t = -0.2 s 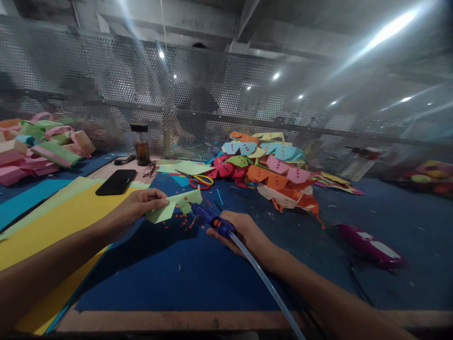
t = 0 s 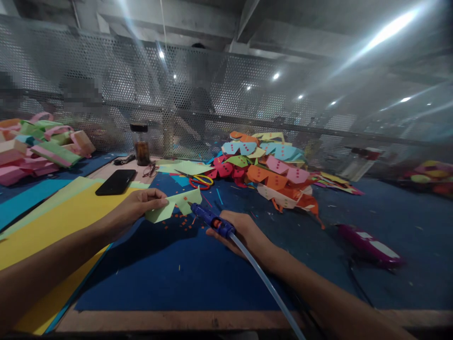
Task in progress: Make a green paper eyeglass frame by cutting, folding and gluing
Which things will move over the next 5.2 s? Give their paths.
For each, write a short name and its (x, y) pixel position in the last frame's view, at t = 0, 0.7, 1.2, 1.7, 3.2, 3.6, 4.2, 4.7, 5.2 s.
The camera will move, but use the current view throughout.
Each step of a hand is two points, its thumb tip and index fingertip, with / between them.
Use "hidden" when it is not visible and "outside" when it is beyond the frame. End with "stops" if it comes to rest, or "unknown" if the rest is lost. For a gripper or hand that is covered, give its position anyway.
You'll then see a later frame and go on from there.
green paper eyeglass frame: (173, 203) (173, 203) (173, 203) (172, 209) (144, 209) stops
blue hot glue gun: (212, 220) (212, 218) (212, 220) (215, 218) (204, 208) (200, 200) (193, 195) stops
long translucent glue stick: (270, 284) (271, 281) (266, 284) (286, 282) (287, 263) (282, 257) (271, 245) (279, 261) (301, 268)
left hand: (172, 201)/(167, 204) (172, 201)/(167, 204) (172, 201)/(166, 204) (171, 207)/(167, 208) (211, 226)/(210, 230) (204, 215)/(200, 211) (196, 204)/(191, 204) stops
right hand: (208, 230)/(224, 236) (207, 228)/(224, 235) (207, 232)/(222, 237) (206, 231)/(225, 237) (185, 239)/(193, 240) (199, 242)/(187, 207) (232, 187)/(220, 197) (223, 200)/(223, 202) (225, 199)/(224, 205)

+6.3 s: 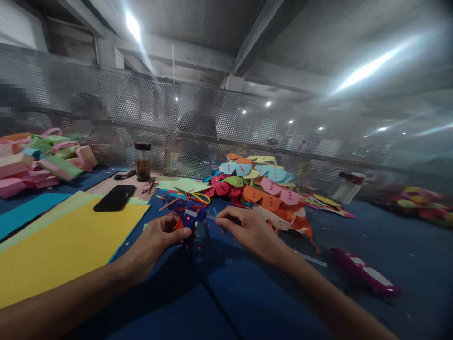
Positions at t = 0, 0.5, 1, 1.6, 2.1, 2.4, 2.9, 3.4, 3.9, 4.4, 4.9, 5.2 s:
green paper eyeglass frame: (146, 227) (146, 227) (146, 227) (146, 227) (146, 227) (177, 236) (175, 234) (162, 220) stops
blue hot glue gun: (191, 218) (191, 219) (189, 217) (199, 227) (209, 227) (218, 216) (216, 217) (206, 232) (205, 235) (203, 237) stops
long translucent glue stick: (290, 250) (211, 218) (267, 251) (276, 265) (292, 272) (292, 262) (293, 262) (310, 275) (306, 281) (298, 289) (299, 294) (299, 294)
left hand: (199, 230)/(186, 232) (197, 231)/(190, 232) (195, 229)/(177, 229) (205, 249)/(202, 237) (199, 246)/(200, 228) (175, 229)/(178, 225) (172, 231)/(168, 232) (166, 217)/(161, 221) (166, 218)/(161, 222) stops
right hand: (217, 219)/(217, 228) (216, 221)/(215, 227) (210, 239)/(212, 242) (184, 261)/(178, 242) (192, 248)/(198, 267) (203, 235)/(206, 252) (202, 232)/(198, 229) (195, 243)/(194, 238) (198, 246)/(195, 243) (194, 252)/(208, 255) stops

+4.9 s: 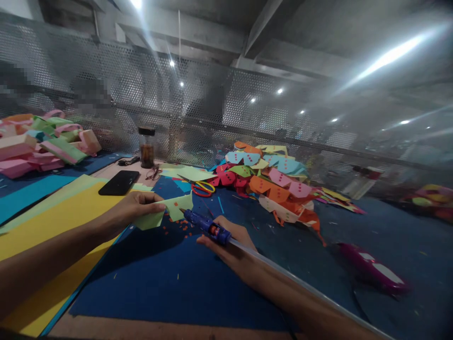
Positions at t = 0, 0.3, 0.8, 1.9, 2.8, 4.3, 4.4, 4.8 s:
green paper eyeglass frame: (166, 209) (166, 209) (166, 209) (166, 209) (166, 209) (161, 198) (161, 200) (163, 203)
blue hot glue gun: (207, 226) (207, 225) (207, 226) (206, 227) (206, 227) (220, 230) stops
long translucent glue stick: (310, 288) (310, 288) (309, 288) (309, 291) (312, 295) (329, 252) stops
left hand: (170, 206)/(165, 210) (171, 207)/(165, 210) (170, 207)/(165, 211) (169, 209)/(165, 211) (168, 211)/(164, 211) (161, 197)/(155, 202) unknown
right hand: (199, 239)/(211, 240) (199, 238)/(214, 240) (200, 237)/(214, 240) (201, 237)/(216, 241) (203, 237)/(216, 241) (214, 246)/(223, 246) stops

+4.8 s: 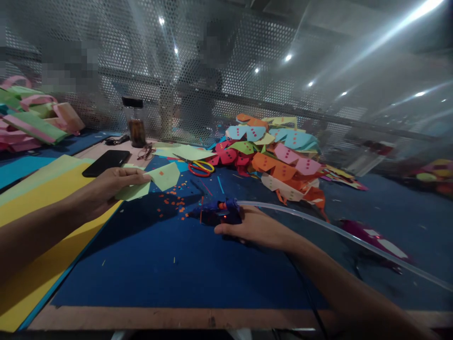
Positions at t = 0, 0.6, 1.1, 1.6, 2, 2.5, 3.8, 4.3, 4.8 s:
green paper eyeglass frame: (153, 184) (157, 190) (158, 198) (159, 199) (159, 199) (158, 198) (157, 197) stops
long translucent glue stick: (347, 234) (343, 243) (327, 260) (318, 266) (318, 267) (315, 268) (319, 269) (317, 269) (315, 269)
right hand: (213, 229)/(223, 228) (211, 220)/(213, 214) (208, 223)/(224, 225) (208, 224)/(224, 225) (207, 225)/(221, 224) (206, 227)/(220, 225) (208, 226)/(218, 224) (207, 228)/(225, 226) (207, 228)/(220, 224)

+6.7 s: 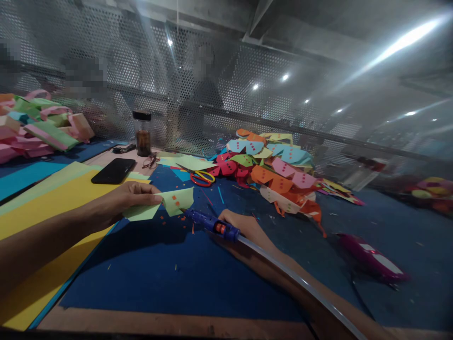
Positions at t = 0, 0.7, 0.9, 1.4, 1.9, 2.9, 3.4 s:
blue hot glue gun: (213, 224) (213, 224) (213, 224) (218, 215) (213, 222) (210, 227) (210, 227)
long translucent glue stick: (305, 282) (305, 283) (304, 283) (319, 275) (308, 281) (297, 293) (295, 293)
right hand: (216, 236)/(221, 234) (217, 234)/(221, 234) (217, 234)/(223, 236) (211, 228)/(222, 233) (211, 233)/(223, 236) (218, 232)/(217, 230) (219, 232)/(218, 229)

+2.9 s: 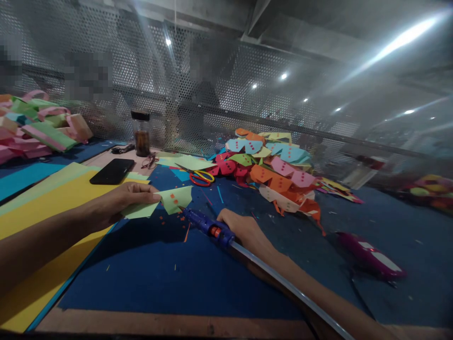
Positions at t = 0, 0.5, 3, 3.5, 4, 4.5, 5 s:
green paper eyeglass frame: (159, 200) (159, 200) (155, 187) (158, 192) (159, 195) stops
blue hot glue gun: (210, 227) (209, 227) (214, 224) (219, 214) (217, 214) (215, 217) (215, 217)
long translucent glue stick: (296, 291) (295, 291) (334, 267) (325, 263) (318, 271) (313, 276) (312, 276)
left hand: (165, 197)/(159, 204) (164, 197)/(159, 202) (157, 186)/(153, 192) (161, 191)/(153, 199) unknown
right hand: (218, 231)/(216, 229) (219, 231)/(217, 229) (208, 237)/(220, 241) (207, 228)/(213, 232) stops

